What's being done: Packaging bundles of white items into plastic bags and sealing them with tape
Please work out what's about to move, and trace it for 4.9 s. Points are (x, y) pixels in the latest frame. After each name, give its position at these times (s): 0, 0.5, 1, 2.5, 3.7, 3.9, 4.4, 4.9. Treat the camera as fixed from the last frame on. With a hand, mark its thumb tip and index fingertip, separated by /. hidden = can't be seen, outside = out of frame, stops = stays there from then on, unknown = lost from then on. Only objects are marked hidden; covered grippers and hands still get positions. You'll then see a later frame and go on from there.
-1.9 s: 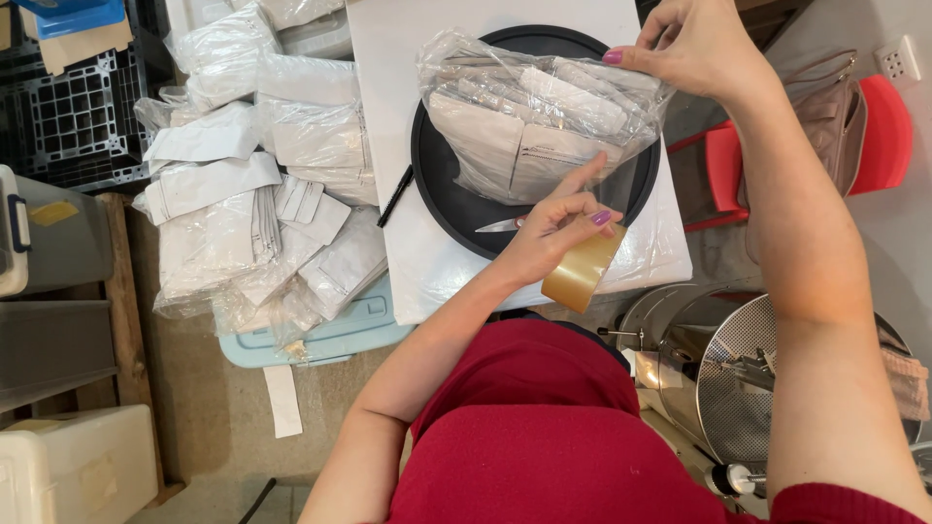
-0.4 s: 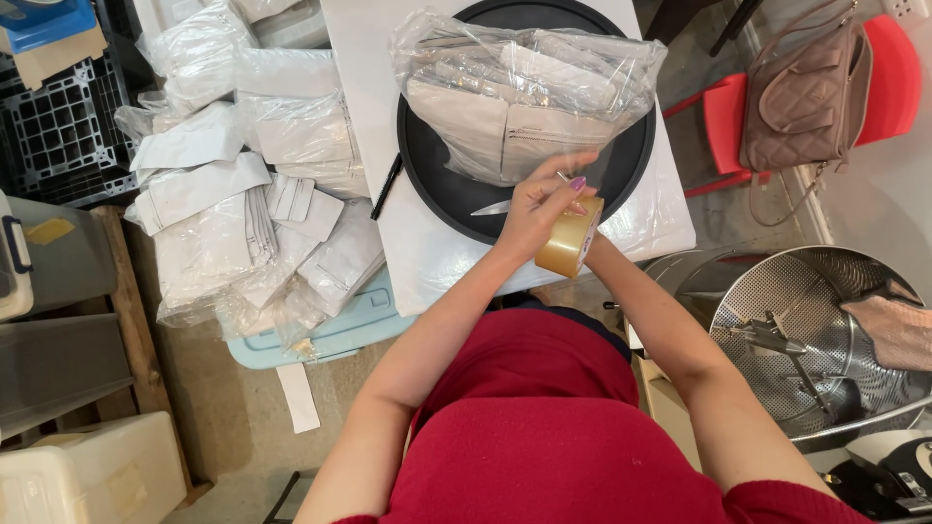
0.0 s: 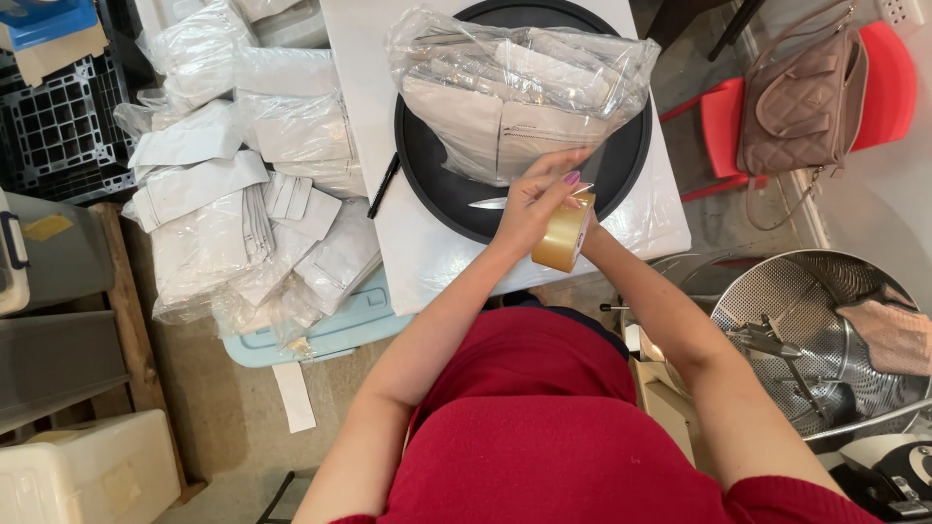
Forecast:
clear plastic bag of white paper bundles: (518, 96) (518, 96) (518, 96) (518, 96) (518, 96) (512, 48) (508, 67) (520, 85)
roll of clear yellowish packing tape: (562, 233) (558, 241) (555, 242) (443, 290) (439, 217) (446, 215) (464, 203) (486, 217)
red-handled scissors: (498, 202) (627, 225) (679, 192) (540, 228) (521, 184) stops
left hand: (578, 180)/(586, 202) (573, 188)/(580, 212) (566, 189)/(570, 218) (447, 250)/(455, 265) (429, 54)/outside (469, 10)/outside (410, 37)/(391, 47) (406, 40)/(410, 56)
right hand: (565, 212)/(565, 201) (653, 249)/(677, 232) (683, 221)/(726, 198) (548, 230)/(556, 224) (475, 259)/(463, 250) (483, 211)/(468, 204) (490, 216)/(476, 217) (512, 224)/(502, 223)

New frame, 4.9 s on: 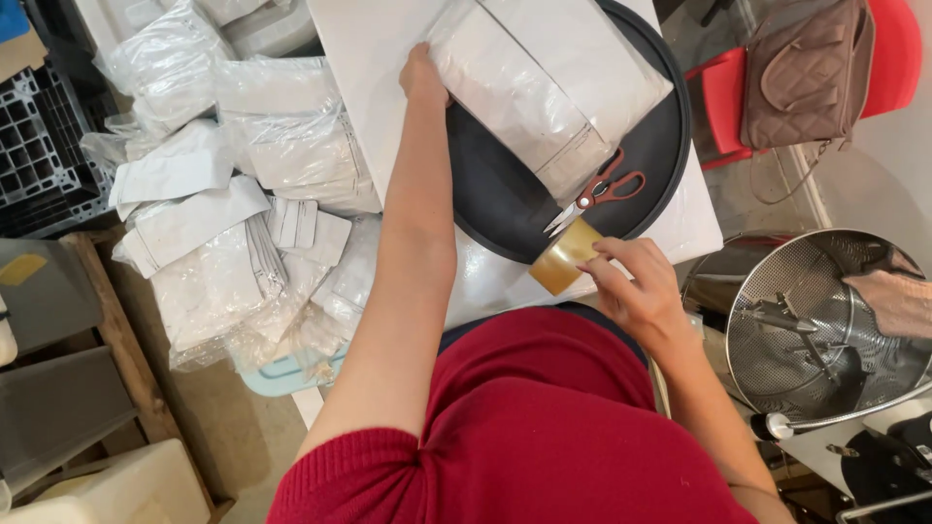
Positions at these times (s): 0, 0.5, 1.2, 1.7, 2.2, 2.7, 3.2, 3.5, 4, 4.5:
clear plastic bag of white paper bundles: (550, 84) (558, 90) (630, 143) (627, 117) (620, 101) (603, 105) stops
roll of clear yellowish packing tape: (566, 256) (584, 265) (596, 292) (580, 285) (533, 242) (516, 197) (515, 180) (507, 164) (547, 170) (539, 156)
left hand: (425, 45)/(424, 59) (433, 34)/(439, 55) (517, 99)/(526, 105) (512, 60)/(530, 23) (504, 93)/(515, 75) (464, 168)/(504, 120) (519, 219)/(515, 143) (507, 195)/(515, 173) (555, 165)/(521, 202) (552, 117)/(534, 165)
right hand: (597, 263)/(587, 263) (624, 293)/(624, 288) (630, 298)/(625, 296) (618, 273)/(603, 278) (585, 194)/(570, 205) (524, 159)/(545, 160) (527, 70)/(551, 81) outside/(575, 0) outside outside/(563, 13)

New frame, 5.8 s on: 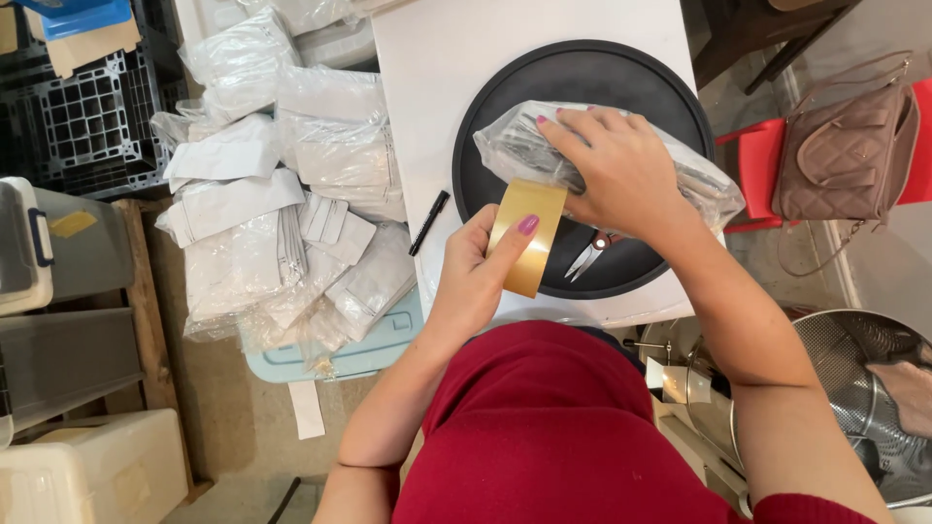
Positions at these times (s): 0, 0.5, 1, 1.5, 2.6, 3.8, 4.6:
clear plastic bag of white paper bundles: (604, 166) (615, 149) (625, 129) (628, 124) (637, 116) stops
roll of clear yellowish packing tape: (524, 237) (510, 247) (524, 200) (523, 199) (522, 185) (525, 186) (512, 187)
red-handled scissors: (599, 246) (599, 246) (599, 246) (599, 246) (610, 233) (623, 191) (615, 235)
left hand: (533, 220)/(531, 242) (519, 232)/(477, 256) (532, 187)/(506, 209) (539, 189)/(519, 152) (551, 171)/(549, 147) (543, 145)/(543, 146) (538, 156)/(541, 151)
right hand: (546, 185)/(544, 124) (556, 157)/(551, 97) (554, 162)/(560, 57) (524, 146)/(561, 45) (647, 229)/(630, 208) (626, 230)/(660, 225) (631, 268)/(640, 233)

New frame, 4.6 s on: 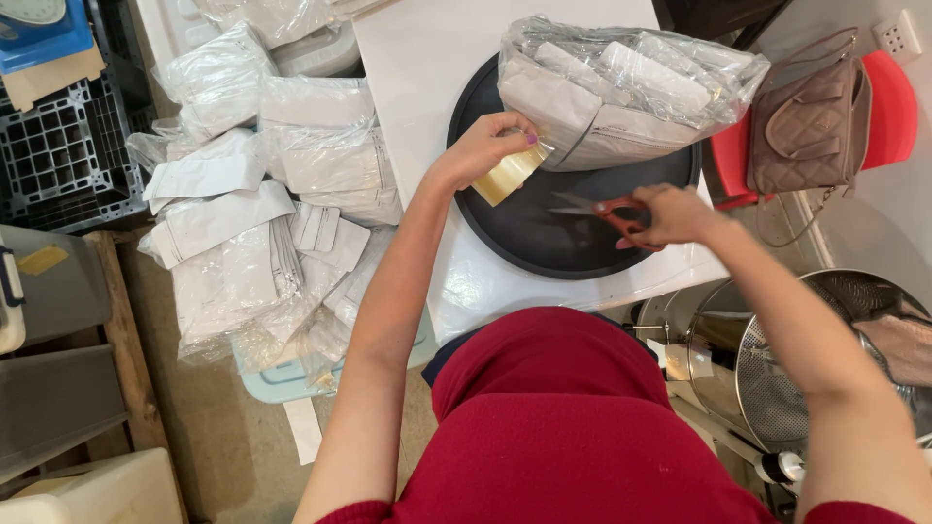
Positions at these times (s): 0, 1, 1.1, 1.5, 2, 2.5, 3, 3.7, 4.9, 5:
clear plastic bag of white paper bundles: (626, 90) (615, 98) (617, 99) (619, 94) (619, 103) (611, 176) (581, 235) (526, 234) (552, 235) (563, 220)
roll of clear yellowish packing tape: (510, 169) (389, 89) (384, 91) (389, 91) stops
left hand: (532, 137)/(534, 134) (416, 96)/(411, 72) (412, 97)/(411, 75) (432, 110)/(404, 48) (480, 154)/(475, 144) (473, 142)/(544, 177) (546, 221)/(518, 202) (486, 239)/(481, 220) (518, 195)/(513, 180) (545, 177)/(531, 164)
right hand: (628, 242)/(633, 208) (530, 132)/(572, 44) (536, 137)/(573, 44) (540, 108)/(584, 37) (526, 134)/(567, 44) (706, 209)/(743, 148) (601, 269)/(640, 246) (551, 343)/(595, 275) (576, 270)/(568, 255) (578, 268)/(567, 254)

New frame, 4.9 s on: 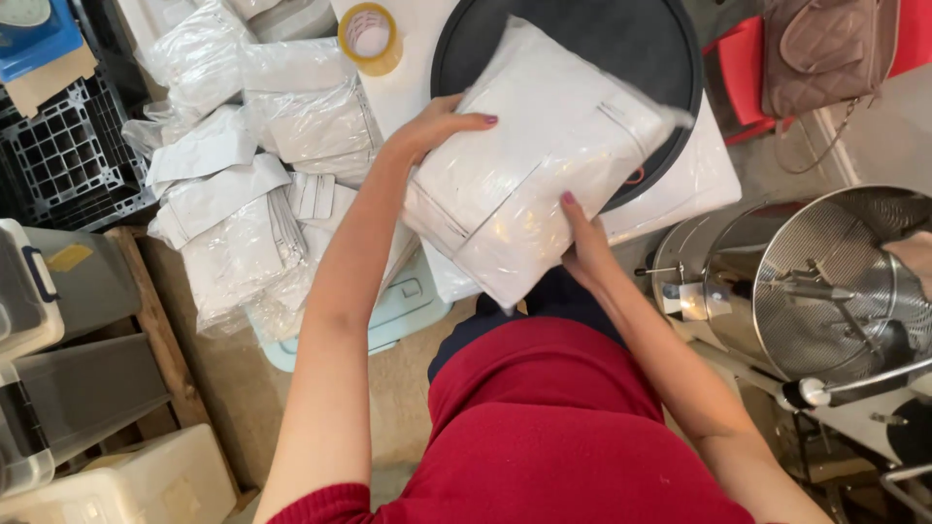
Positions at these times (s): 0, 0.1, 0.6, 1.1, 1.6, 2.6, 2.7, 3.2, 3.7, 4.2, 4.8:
clear plastic bag of white paper bundles: (536, 160) (548, 142) (557, 117) (550, 114) (545, 119) stops
roll of clear yellowish packing tape: (370, 39) (370, 39) (370, 39) (370, 39) (369, 34) (430, 66) (469, 107) (554, 210) (602, 233) (636, 227) (650, 204)
left hand: (495, 120)/(493, 110) (522, 97)/(510, 91) (545, 62)/(531, 58) (517, 65)/(526, 69) (401, 64)/(379, 21) (449, 79)/(446, 40) (487, 126)/(487, 85) (574, 228)/(535, 148) (630, 219)/(582, 164) (656, 199)/(642, 192) (668, 162)/(647, 160)
right hand: (566, 197)/(560, 187) (568, 195)/(560, 187) (547, 200)/(550, 219) (544, 118)/(549, 86) (537, 113)/(548, 85) (525, 84)/(534, 34) (515, 101)/(530, 40) (568, 190)/(574, 193) (620, 141)/(624, 150) outside (572, 43)/(581, 43)

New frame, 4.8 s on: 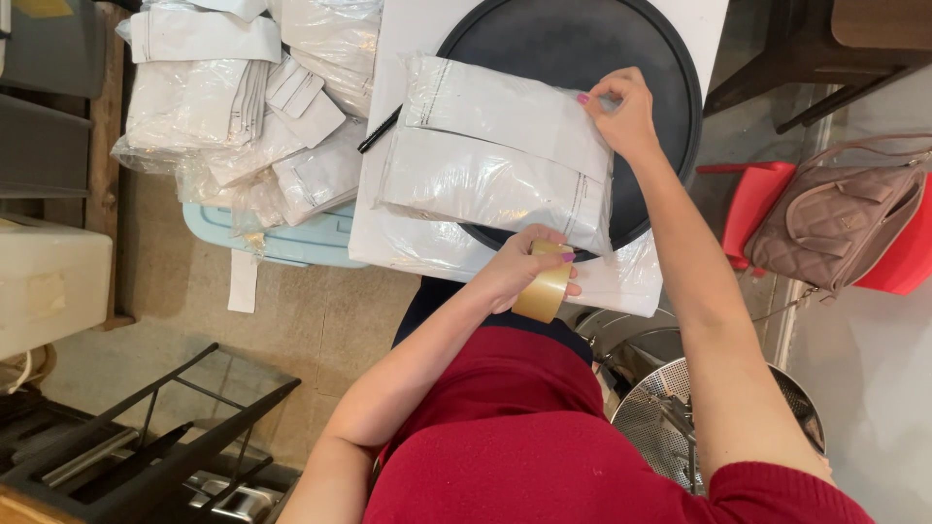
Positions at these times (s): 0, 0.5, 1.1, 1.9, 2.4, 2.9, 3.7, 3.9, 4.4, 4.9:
clear plastic bag of white paper bundles: (498, 151) (498, 151) (498, 151) (503, 156) (476, 117) (538, 34) (593, 22) stops
roll of clear yellowish packing tape: (542, 282) (540, 284) (525, 291) (509, 293) (492, 241) (592, 72) (697, 12) (703, 15) outside (670, 22)
left hand: (574, 256)/(565, 243) (569, 264)/(561, 248) (552, 284)/(542, 258) (534, 281)/(530, 249) (498, 218)/(517, 175) (619, 37)/(631, 38) outside outside outside (726, 9)/(706, 21)
right hand: (581, 93)/(587, 99) (539, 206)/(554, 132) (573, 254)/(561, 201) (571, 236)/(572, 192) (560, 175)/(566, 148) (646, 62)/(681, 91) (621, 99)/(671, 64) (625, 96)/(670, 68) (675, 58)/(692, 49) (666, 55)/(669, 61)

